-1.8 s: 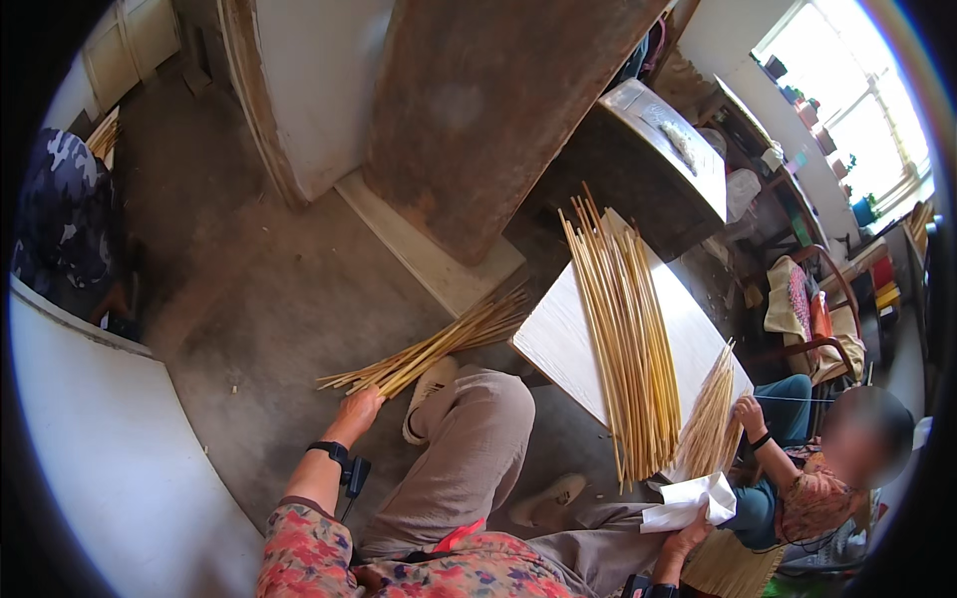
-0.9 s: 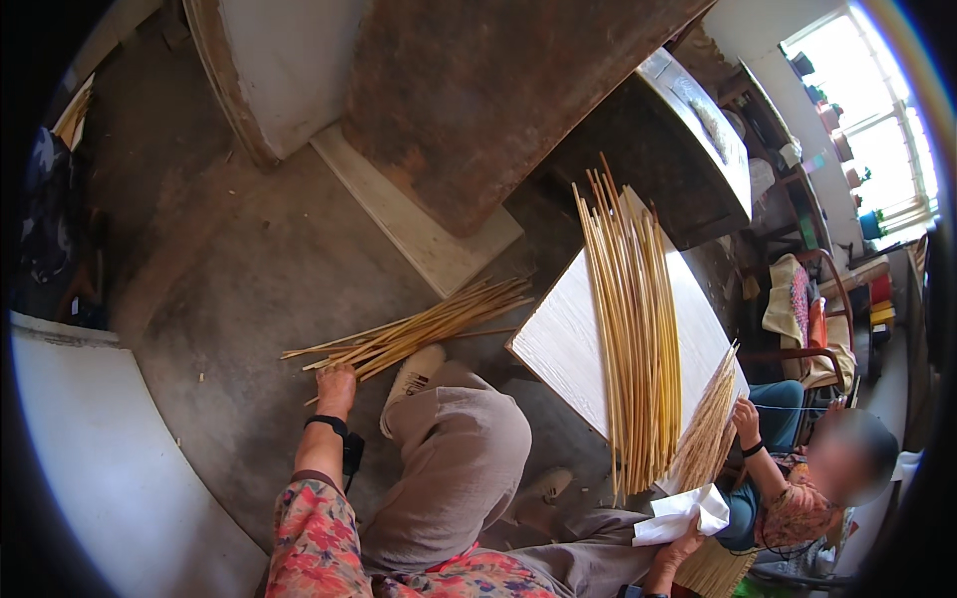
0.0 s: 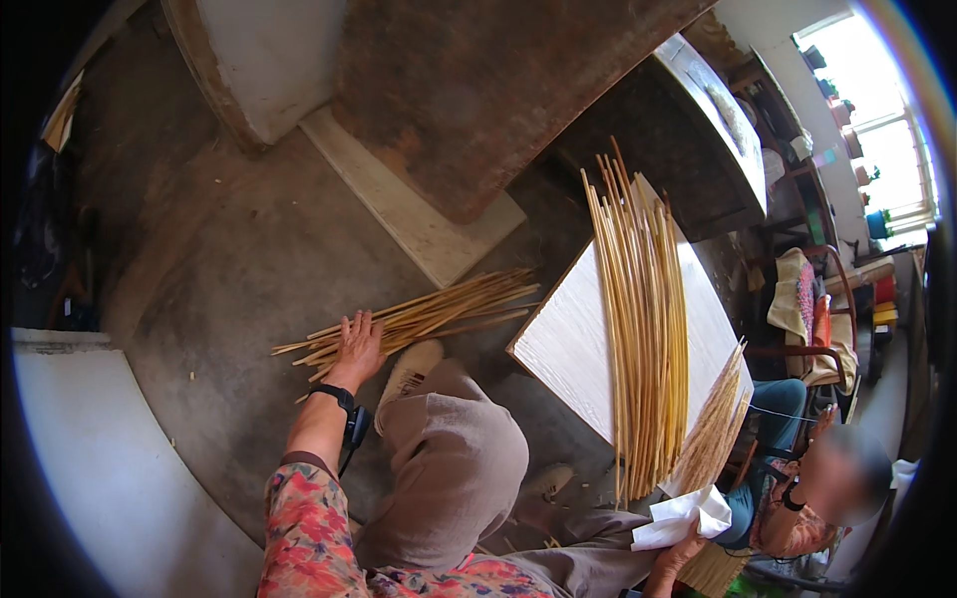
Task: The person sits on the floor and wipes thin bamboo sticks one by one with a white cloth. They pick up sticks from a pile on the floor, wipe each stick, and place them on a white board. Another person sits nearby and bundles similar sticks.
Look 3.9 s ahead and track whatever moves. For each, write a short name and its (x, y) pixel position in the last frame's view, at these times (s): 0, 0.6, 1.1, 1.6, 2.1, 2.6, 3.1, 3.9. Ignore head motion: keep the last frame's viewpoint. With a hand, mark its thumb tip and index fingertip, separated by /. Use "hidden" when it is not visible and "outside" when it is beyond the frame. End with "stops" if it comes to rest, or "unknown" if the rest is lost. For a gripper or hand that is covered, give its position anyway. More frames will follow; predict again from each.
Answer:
white cloth: (686, 517) (684, 519) (681, 517) (674, 518) (674, 521) (674, 517) (672, 511) (677, 481)
pair of bamboo sticks: hidden hidden hidden (613, 371) (605, 379) (570, 378) (622, 471) (708, 487)
left hand: (380, 353)/(379, 322) (380, 347)/(387, 321) (398, 315)/(398, 307) (581, 416)/(607, 404) (595, 413)/(607, 410) (568, 413)/(573, 411) (579, 510)/(607, 509) (581, 535)/(569, 530)
right hand: (700, 517)/(702, 508) (698, 519)/(701, 511) (690, 524)/(698, 514) (678, 524)/(686, 515) (680, 525)/(687, 518) (678, 522)/(687, 514) (684, 515)/(689, 502) (703, 491)/(701, 466)

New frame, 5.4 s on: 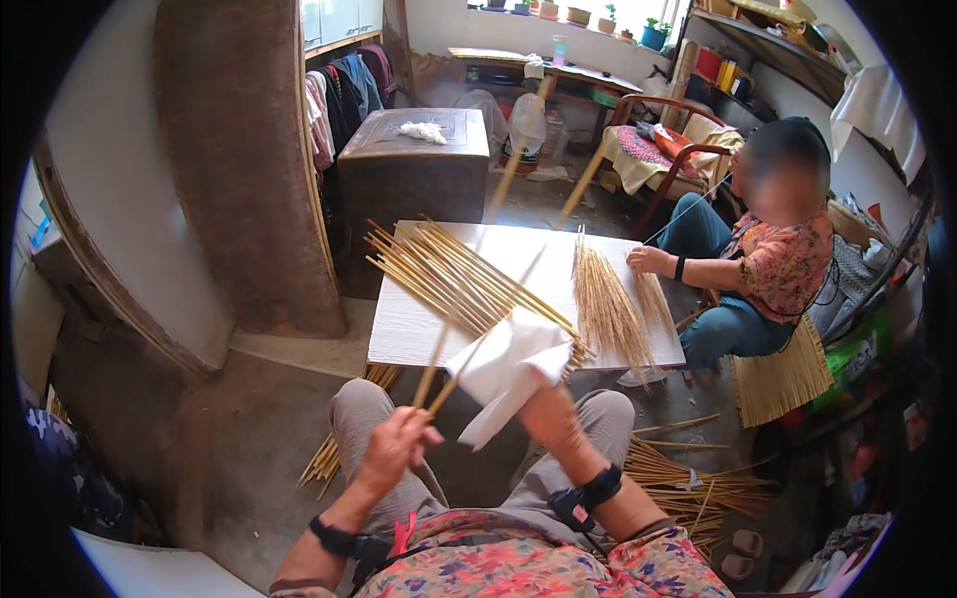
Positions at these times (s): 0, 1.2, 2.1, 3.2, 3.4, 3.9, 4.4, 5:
white cloth: (511, 368) (498, 414) (458, 433) (436, 387) (433, 388) (655, 302) (504, 307) (613, 231)
pair of bamboo sticks: (486, 299) (547, 320) (537, 321) (513, 324) (513, 315) (400, 411) (528, 319) (479, 378)
left hand: (425, 428)/(433, 433) (439, 451)/(442, 426) (462, 464)/(474, 475) (431, 418)/(431, 417) (428, 421)/(431, 417) (325, 486)/(327, 487) (432, 455)/(442, 459) (421, 419)/(423, 402)
right hand: (519, 393)/(514, 377) (518, 407)/(507, 390) (473, 435)/(464, 420) (456, 391)/(449, 380) (452, 390)/(447, 379) (669, 297)/(655, 289) (540, 300)/(529, 287) (621, 268)/(624, 244)

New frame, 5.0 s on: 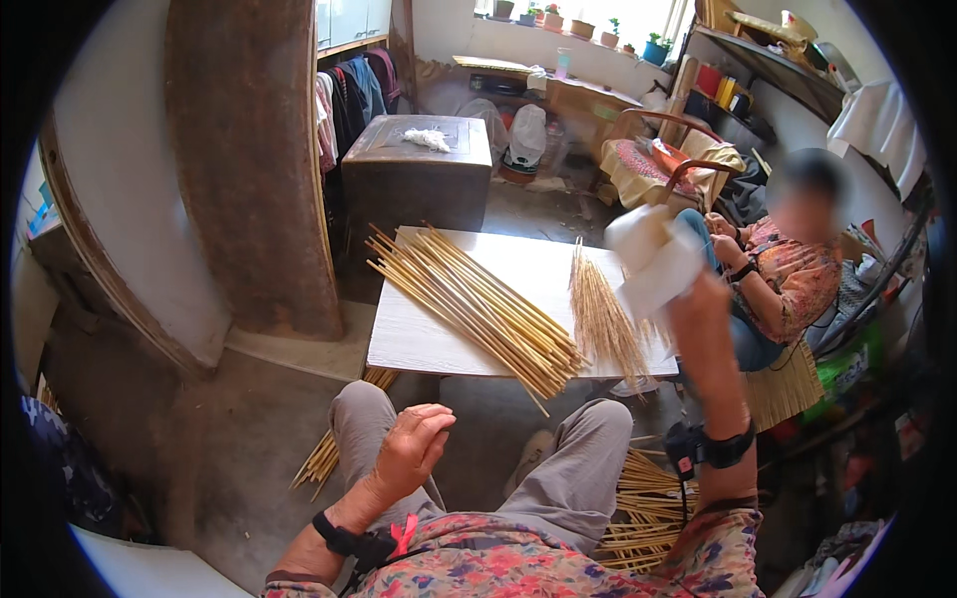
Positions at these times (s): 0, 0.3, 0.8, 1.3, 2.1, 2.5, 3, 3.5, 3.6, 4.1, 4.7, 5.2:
white cloth: (653, 259) (503, 436) (498, 455) (639, 400) (477, 400) (461, 404) (582, 350) (505, 389) (472, 405) (437, 405) (572, 306) (563, 364)
pair of bamboo sticks: (507, 397) (480, 427) (499, 454) (420, 430) (519, 350) (504, 362) (464, 428) (445, 320) (473, 333) (476, 358) (449, 423) (427, 321)
left hand: (447, 437)/(451, 421) (450, 446)/(458, 429) (441, 461)/(439, 462) (314, 443)/(315, 441) (466, 430)/(472, 443) (465, 423)/(474, 435) (381, 486)/(377, 483) (389, 426)/(391, 412) (421, 422)/(421, 412) (442, 426)/(450, 429) (375, 485)/(372, 483) (373, 445)/(381, 450)
right hand: (658, 296)/(664, 273) (524, 439)/(520, 428) (514, 461)/(515, 454) (653, 408)/(651, 399) (490, 417)/(479, 414) (482, 402)/(469, 397) (612, 340)/(599, 330) (529, 386)/(519, 372) (490, 406)/(480, 394) (456, 404)/(449, 393) (577, 304)/(568, 295) (588, 356)/(580, 345)

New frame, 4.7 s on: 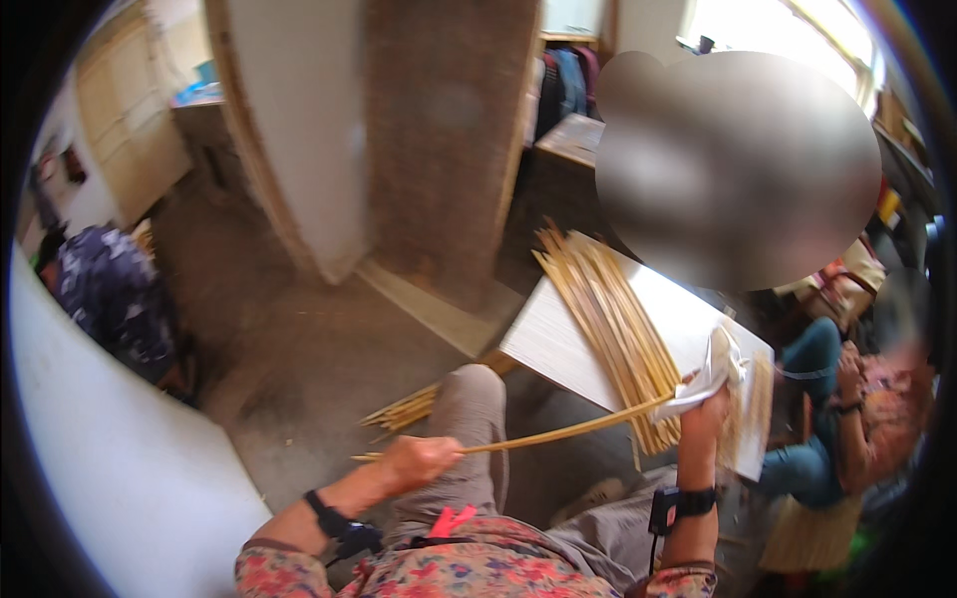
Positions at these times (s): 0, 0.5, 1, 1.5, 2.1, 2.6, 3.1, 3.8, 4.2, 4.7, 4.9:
white cloth: (707, 374) (673, 425) (549, 424) (730, 404) (715, 464) (717, 469) (715, 469) (723, 479) (709, 467) (718, 479) (712, 478)
pair of bamboo sticks: (556, 434) (581, 332) (629, 399) (542, 437) (382, 369) (393, 383) (416, 367) (423, 402) (448, 392) hidden hidden
left hand: (457, 459)/(453, 455) (476, 422)/(480, 430) (554, 439)/(556, 439) (440, 441)/(438, 434) (363, 422)/(375, 432) (376, 435)/(387, 442) (368, 437)/(382, 445) (401, 422)/(399, 426) (426, 411)/(423, 411) (415, 409)/(419, 406) (417, 403)/(422, 399)
right hand: (713, 374)/(708, 361) (699, 426)/(695, 413) (565, 436)/(560, 427) (754, 407)/(744, 394) (736, 465)/(736, 457) (737, 468)/(737, 461) (735, 469)/(734, 463) (739, 479)/(743, 470) (723, 465)/(731, 453) (734, 475)/(743, 469) (729, 478)/(737, 472)

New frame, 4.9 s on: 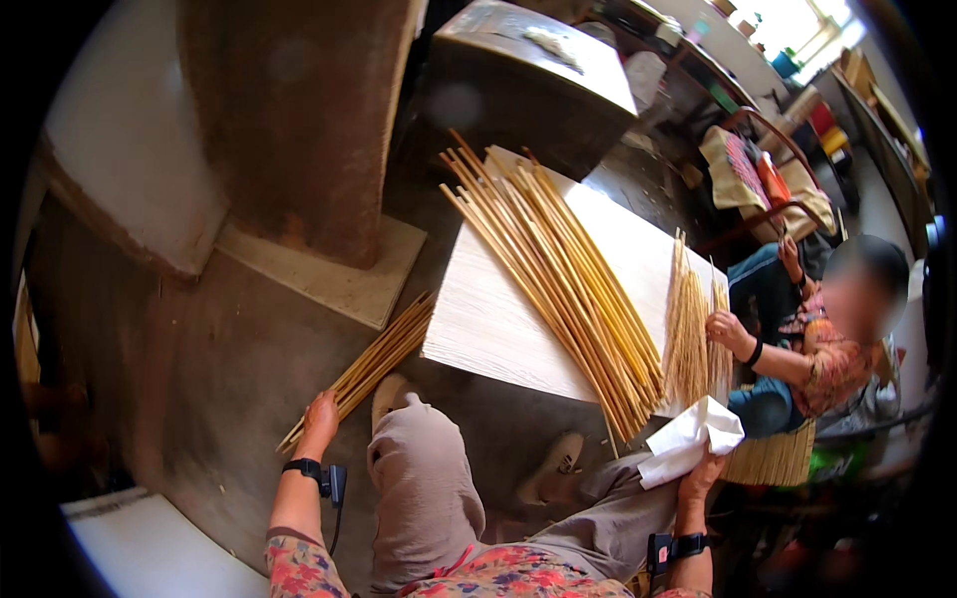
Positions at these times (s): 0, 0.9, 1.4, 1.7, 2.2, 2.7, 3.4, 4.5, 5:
white cloth: (692, 438) (680, 434) (681, 431) (673, 428) (679, 432) (673, 425) (682, 425) (669, 390) (592, 433)
pair of bamboo sticks: hidden (541, 308) (526, 332) (531, 329) (529, 326) (534, 327) (493, 368) (669, 401) (629, 415)
single bamboo stick: hidden hidden (547, 325) (552, 342) (552, 354) (551, 341) stops
left hand: (332, 405)/(335, 396) (538, 332)/(549, 324) (518, 338)/(527, 332) (527, 341)/(537, 331) (525, 345)/(536, 338) (532, 345)/(533, 344) (489, 365)/(495, 363) (592, 469)/(606, 453) (551, 496)/(543, 508)
right hand: (712, 441)/(716, 429) (695, 438)/(698, 427) (695, 435)/(699, 424) (687, 435)/(690, 425) (694, 435)/(697, 423) (686, 435)/(688, 425) (697, 427)/(699, 417) (696, 388)/(686, 371) (628, 431)/(608, 411)

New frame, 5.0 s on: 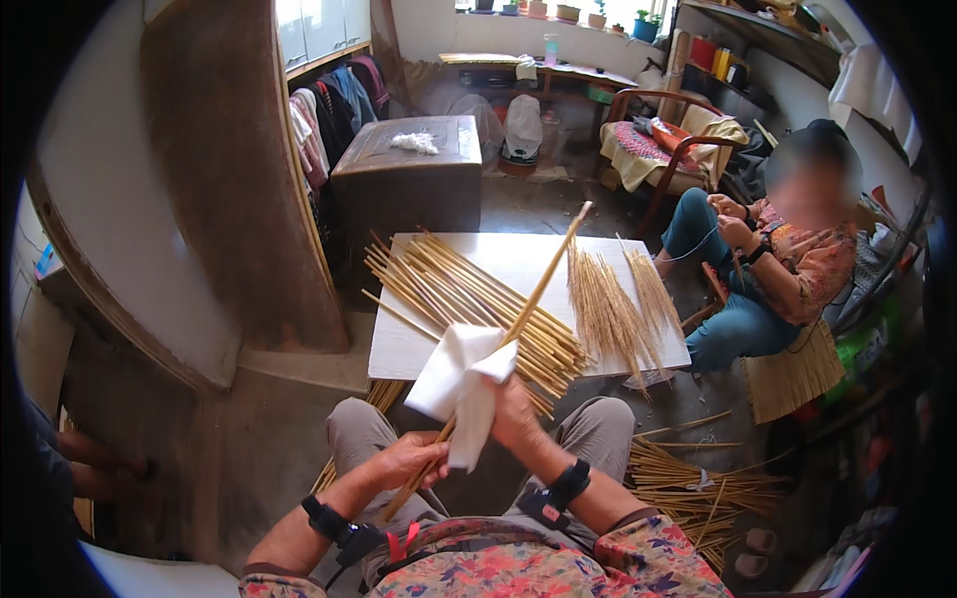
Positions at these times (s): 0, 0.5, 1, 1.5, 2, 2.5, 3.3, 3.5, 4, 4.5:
white cloth: (462, 383) (505, 363) (635, 306) (523, 385) (453, 416) (634, 319) (444, 409) (438, 416) (511, 357) (592, 318)
pair of bamboo sticks: (490, 363) (514, 364) (430, 411) (488, 319) (508, 350) (486, 436) (496, 340) (494, 336) (488, 399) (410, 366)
left hand: (451, 441)/(455, 457) (433, 467)/(431, 466) (328, 510)/(328, 510) (424, 434)/(433, 436) (460, 441)/(467, 436) (375, 513)/(375, 509) (439, 431)/(441, 427) (444, 439)/(448, 431) (402, 491)/(403, 498) (361, 487)/(370, 499)
right hand: (488, 373)/(476, 366) (524, 350)/(513, 341) (657, 298)/(640, 288) (549, 392)/(537, 382) (470, 412)/(466, 401) (653, 306)/(636, 300) (464, 410)/(458, 403) (453, 415)/(450, 406) (532, 343)/(526, 333) (611, 317)/(608, 308)

